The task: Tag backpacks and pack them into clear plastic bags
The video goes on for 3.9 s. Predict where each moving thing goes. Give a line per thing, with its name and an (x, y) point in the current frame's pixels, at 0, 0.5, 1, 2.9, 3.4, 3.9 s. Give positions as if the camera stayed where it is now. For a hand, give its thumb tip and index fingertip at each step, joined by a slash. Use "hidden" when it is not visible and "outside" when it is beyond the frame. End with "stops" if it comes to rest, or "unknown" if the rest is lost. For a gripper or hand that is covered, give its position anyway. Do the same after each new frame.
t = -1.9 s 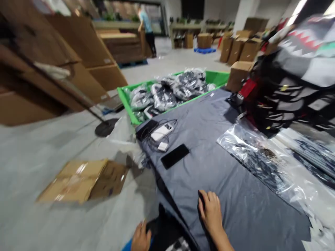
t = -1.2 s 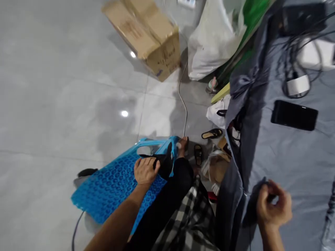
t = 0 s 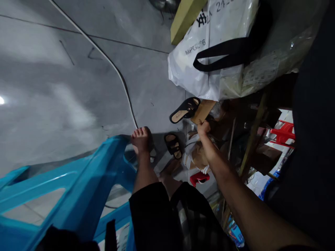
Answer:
small open cardboard box: (208, 114) (197, 122) (193, 122) (188, 120) stops
left hand: (145, 131)/(147, 128) (149, 134)/(144, 126) (149, 133)/(144, 126) (146, 131)/(147, 126) (150, 131)/(149, 128) outside
right hand: (200, 121)/(200, 123) (162, 113)/(169, 113) (170, 117)/(170, 114) unknown

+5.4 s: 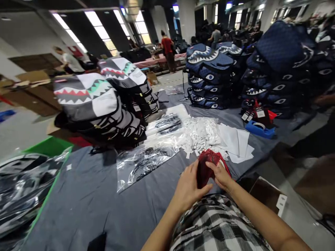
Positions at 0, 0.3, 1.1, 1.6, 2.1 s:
stack of red tags: (205, 169) (190, 184) (187, 170) (203, 169) (226, 168)
left hand: (206, 180)/(198, 160) (181, 173)/(200, 184) (193, 173)/(195, 167) (207, 163)/(207, 165) (219, 167)/(221, 173)

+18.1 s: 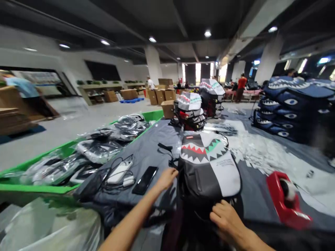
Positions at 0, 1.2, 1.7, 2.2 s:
black and white shark-mouth backpack: (208, 167) (198, 180) (201, 177) (207, 171)
right hand: (216, 225)/(214, 227) (236, 161)/(241, 159) (243, 158)/(246, 160) (249, 240)/(244, 239)

